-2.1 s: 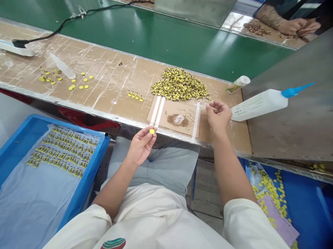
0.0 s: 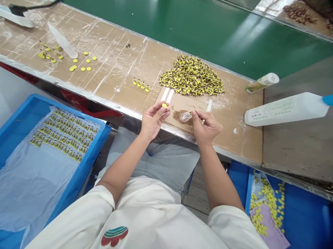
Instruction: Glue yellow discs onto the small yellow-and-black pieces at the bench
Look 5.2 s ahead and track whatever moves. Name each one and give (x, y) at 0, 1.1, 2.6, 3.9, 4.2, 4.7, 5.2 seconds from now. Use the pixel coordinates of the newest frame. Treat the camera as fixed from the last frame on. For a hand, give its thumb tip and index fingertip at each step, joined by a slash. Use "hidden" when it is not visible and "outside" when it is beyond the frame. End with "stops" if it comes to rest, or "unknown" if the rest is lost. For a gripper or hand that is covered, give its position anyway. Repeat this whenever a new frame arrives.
yellow disc: (164, 105) (164, 106) (181, 123) (179, 124) (177, 124) (172, 124) (156, 122)
small yellow-and-black piece: (191, 113) (191, 115) (186, 123) (181, 124) (179, 124) (174, 124) (157, 122)
left hand: (165, 108)/(164, 103) (165, 109)/(163, 103) (180, 125)/(182, 120) (178, 125)/(179, 120) (177, 125)/(178, 120) (175, 128)/(176, 119) (157, 127)/(156, 116)
right hand: (194, 114)/(195, 111) (194, 115)/(195, 111) (191, 124)/(195, 120) (185, 127)/(188, 123) (183, 126)/(186, 123) (178, 124)/(181, 121) (162, 122)/(166, 117)

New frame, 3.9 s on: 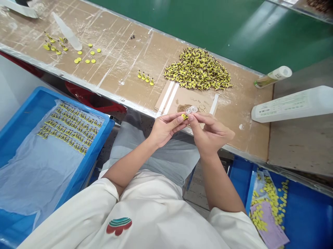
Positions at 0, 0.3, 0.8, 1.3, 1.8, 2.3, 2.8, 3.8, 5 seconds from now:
yellow disc: (184, 117) (183, 117) (178, 117) (163, 114) (141, 111) (137, 112) (139, 108) (135, 99) (147, 89)
small yellow-and-black piece: (186, 117) (184, 117) (179, 117) (164, 114) (142, 110) (138, 112) (140, 108) (135, 98) (147, 86)
left hand: (184, 118)/(185, 113) (183, 118)/(183, 114) (181, 120)/(181, 112) (163, 118)/(162, 108) (138, 116)/(139, 107) (132, 116)/(134, 107) (135, 111)/(137, 104) (131, 100)/(132, 94) (117, 98)/(127, 98)
right hand: (190, 120)/(194, 116) (188, 118)/(192, 116) (184, 116)/(187, 114) (168, 114)/(172, 109) (143, 109)/(147, 106) (137, 110)/(142, 107) (140, 106)/(145, 104) (135, 96)/(141, 92) (147, 87)/(153, 83)

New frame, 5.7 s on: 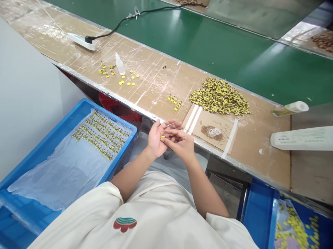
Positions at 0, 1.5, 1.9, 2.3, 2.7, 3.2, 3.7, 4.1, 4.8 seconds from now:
yellow disc: (163, 138) (179, 121) (179, 122) (179, 121) (194, 122) (207, 113) (206, 112) (207, 116) (205, 117)
small yellow-and-black piece: hidden hidden hidden hidden hidden hidden (234, 111) (254, 129) (242, 130)
left hand: (161, 119)/(175, 122) (178, 119)/(179, 118) (177, 120)/(178, 119) (179, 120)/(177, 118) (194, 123)/(192, 119) (208, 114)/(205, 109) (205, 113)/(204, 108) (206, 118)/(206, 113) (205, 119)/(204, 114)
right hand: (163, 140)/(165, 131) (212, 80)/(209, 76) (213, 85)/(211, 79) (228, 105)/(227, 102) (211, 113)/(211, 108) (216, 112)/(212, 110) (235, 112)/(232, 108) (257, 127)/(254, 125) (246, 131)/(246, 129)

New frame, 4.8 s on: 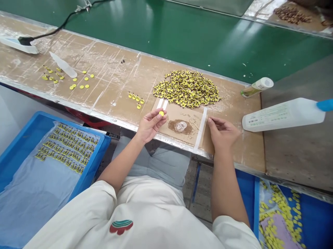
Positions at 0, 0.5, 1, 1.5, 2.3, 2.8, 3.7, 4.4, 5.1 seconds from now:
yellow disc: (161, 113) (161, 113) (161, 113) (161, 114) (160, 114) (168, 123) (174, 129) stops
small yellow-and-black piece: (208, 120) (199, 120) (185, 124) (183, 124) (184, 125) (193, 124) (182, 128) (179, 130) (177, 131)
left hand: (161, 116)/(161, 110) (160, 115)/(161, 109) (160, 115)/(161, 109) (160, 116)/(161, 110) (160, 116)/(161, 109) (166, 124)/(168, 119) (174, 130)/(175, 125) stops
right hand: (210, 120)/(212, 117) (203, 121)/(206, 118) (187, 126)/(189, 122) (186, 126)/(188, 123) (186, 127)/(187, 122) (197, 124)/(201, 120) (186, 129)/(191, 125) (183, 132)/(187, 127) (181, 135)/(185, 129)

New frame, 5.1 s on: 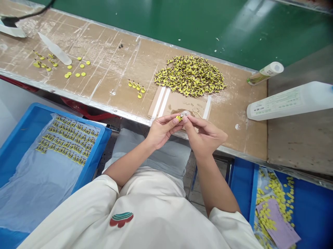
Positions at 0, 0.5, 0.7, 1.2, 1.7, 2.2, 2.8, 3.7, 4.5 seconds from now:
yellow disc: (179, 118) (179, 119) (179, 119) (177, 119) (177, 118) (177, 118) (174, 118) (177, 124) (156, 125)
small yellow-and-black piece: (181, 118) (181, 119) (180, 119) (178, 119) (178, 118) (178, 118) (175, 118) (179, 124) (158, 125)
left hand: (178, 120)/(180, 115) (178, 120)/(180, 115) (178, 120)/(180, 115) (177, 119)/(179, 116) (176, 117)/(178, 116) (178, 122)/(178, 113) (175, 123)/(173, 115) (175, 131)/(178, 120) (154, 132)/(153, 123)
right hand: (185, 122)/(190, 116) (185, 122)/(189, 116) (185, 122)/(188, 116) (183, 118)/(186, 114) (180, 116)/(183, 112) (182, 115)/(186, 112) (179, 117)/(183, 113) (183, 123)/(188, 121) (159, 123)/(164, 120)

